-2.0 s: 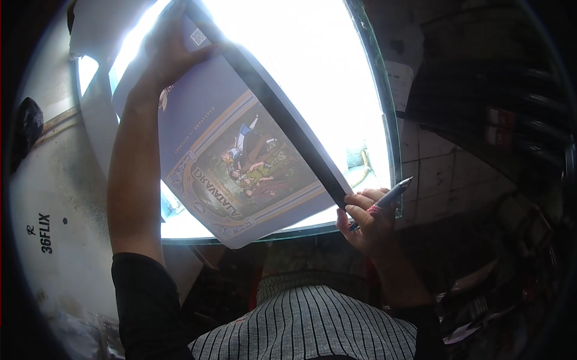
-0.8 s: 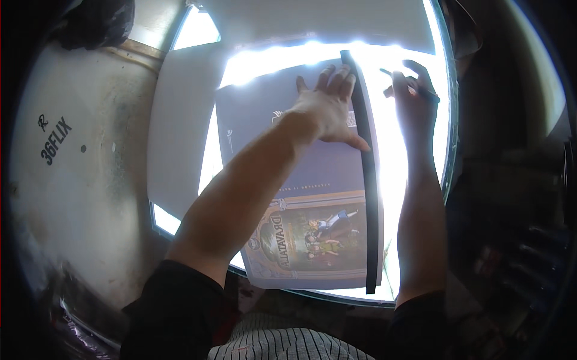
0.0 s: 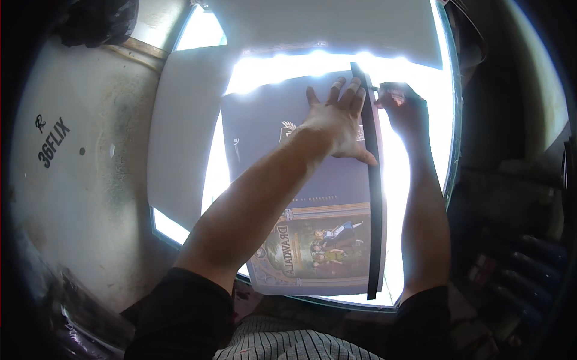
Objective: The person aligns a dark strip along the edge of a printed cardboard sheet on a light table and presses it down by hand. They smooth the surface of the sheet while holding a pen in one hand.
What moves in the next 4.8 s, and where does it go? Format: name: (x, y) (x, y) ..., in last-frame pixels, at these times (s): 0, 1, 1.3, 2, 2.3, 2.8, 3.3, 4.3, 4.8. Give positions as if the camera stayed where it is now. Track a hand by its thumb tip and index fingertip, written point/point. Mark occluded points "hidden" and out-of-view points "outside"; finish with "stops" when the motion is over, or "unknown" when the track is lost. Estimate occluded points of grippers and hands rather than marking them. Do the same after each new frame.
printed cardboard cover sheet: (307, 191) (307, 191) (307, 191) (307, 191) (307, 191) (307, 191) (317, 180) (353, 190) (366, 179)
long dark ruler strip: hidden (370, 208) (369, 207) (368, 199) (372, 200) (369, 203) (383, 196) (409, 209) (371, 205)
pen with red label: (397, 94) (388, 293) (376, 293) (400, 271) (399, 269) (404, 323) (403, 292) (415, 312) (390, 307)
right hand: (381, 94)/(379, 89) (369, 290)/(387, 282) (368, 288)/(373, 282) (392, 258)/(401, 248) (389, 256)/(394, 249) (391, 315)/(397, 306) (367, 287)/(412, 275) (409, 300)/(417, 296) (379, 299)/(391, 293)

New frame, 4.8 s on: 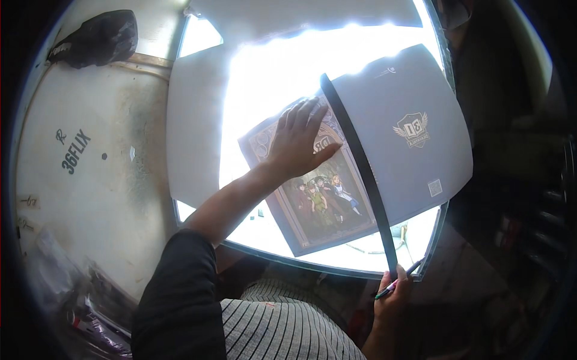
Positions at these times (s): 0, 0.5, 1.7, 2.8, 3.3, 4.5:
left hand: (339, 150)/(332, 109) (340, 139)/(327, 99) (347, 131)/(328, 95) unknown
right hand: (388, 271)/(399, 264) (396, 269)/(402, 262) (398, 273)/(400, 266) (403, 271)/(404, 263) (399, 273)/(403, 267) (393, 273)/(400, 265)

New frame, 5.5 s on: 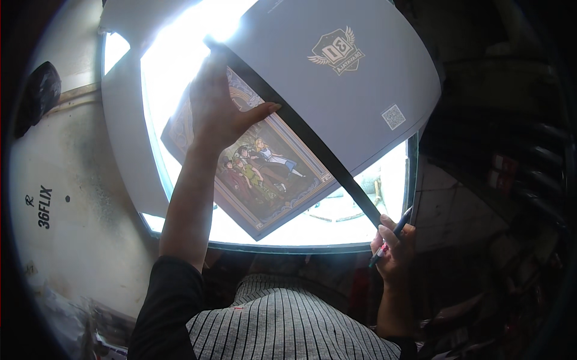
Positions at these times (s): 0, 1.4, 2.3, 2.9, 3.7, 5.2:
pen with red label: (390, 238) (391, 238) (394, 237) (390, 237) (412, 182) (379, 236)
right hand: (375, 234)/(381, 223) (374, 236)/(379, 227) (381, 229)/(383, 225) (374, 231)/(380, 224) (400, 185)/(405, 162) (372, 223)/(376, 213)

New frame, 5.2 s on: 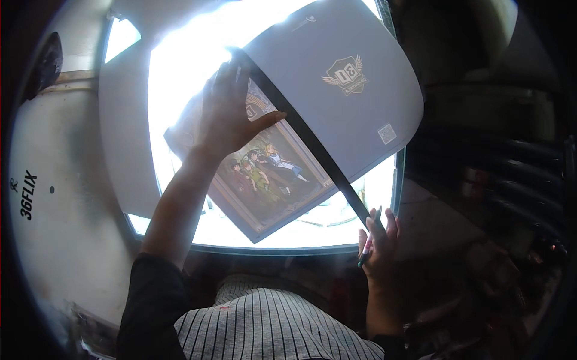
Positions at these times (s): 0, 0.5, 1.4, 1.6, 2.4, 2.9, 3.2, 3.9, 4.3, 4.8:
long dark ruler strip: (308, 138) (298, 141) (300, 140) (294, 137) (302, 132) (301, 132) (304, 134) (296, 137) stops
right hand: (362, 228)/(367, 217) (358, 229)/(358, 221) (360, 229)/(361, 221) (358, 227)/(357, 220) (364, 225)/(363, 223) (364, 226)/(363, 222) (365, 228)/(364, 223) (358, 231)/(357, 224) stops

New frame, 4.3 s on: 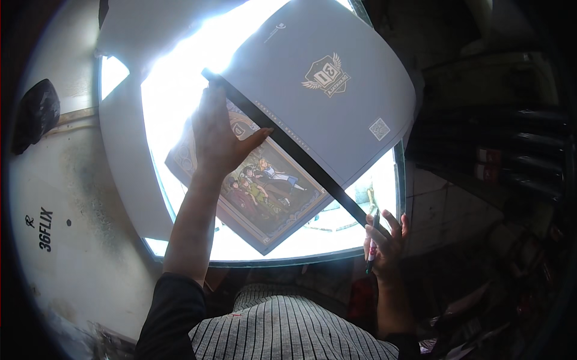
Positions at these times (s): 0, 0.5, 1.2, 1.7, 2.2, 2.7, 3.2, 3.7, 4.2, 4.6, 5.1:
pen with red label: (372, 244) (374, 244) (373, 244) (374, 244) (379, 245) (380, 245) (376, 243) (363, 154) (250, 67) (336, 162) (365, 225)
right hand: (368, 231)/(366, 225) (369, 230)/(367, 224) (368, 231)/(366, 225) (369, 231)/(368, 225) (376, 232)/(373, 227) (376, 229)/(375, 226) (369, 229)/(368, 223) (343, 142)/(343, 130) (230, 72)/(231, 66) (321, 158)/(319, 148) (355, 216)/(358, 199)

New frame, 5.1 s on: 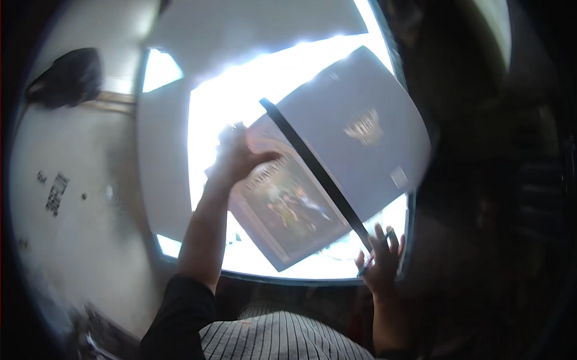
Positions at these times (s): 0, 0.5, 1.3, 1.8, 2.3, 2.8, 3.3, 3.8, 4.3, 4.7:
printed cardboard cover sheet: (320, 157) (246, 36) (250, 42) stops
long dark ruler strip: (323, 178) (326, 161) (333, 157) (391, 165) (332, 165) (319, 155) (306, 157) (307, 158) (313, 159) (312, 157)
pen with red label: (373, 255) (376, 251) (375, 256) (410, 263) (384, 253) (374, 252) (375, 253) (375, 254) (385, 262) (387, 261)
printed cardboard cover sheet: (164, 157) (164, 157) (175, 179) (258, 192) (272, 194) (262, 195) (260, 197) (260, 202) stops
left hand: (276, 155)/(245, 123) outside (232, 225)/(208, 200) (298, 216)/(292, 177) (295, 143)/(280, 116) (282, 124)/(269, 98) (269, 129)/(250, 105) (267, 123)/(249, 102) (269, 126)/(251, 104) (273, 125)/(247, 100)
right hand: (365, 246)/(371, 231) (368, 243)/(372, 234) (374, 241)/(386, 233) (409, 252)/(422, 242) (363, 248)/(377, 237) (368, 244)/(371, 235) (366, 249)/(371, 236) (366, 253)/(374, 238) (377, 257)/(379, 248) (383, 254)/(381, 247)

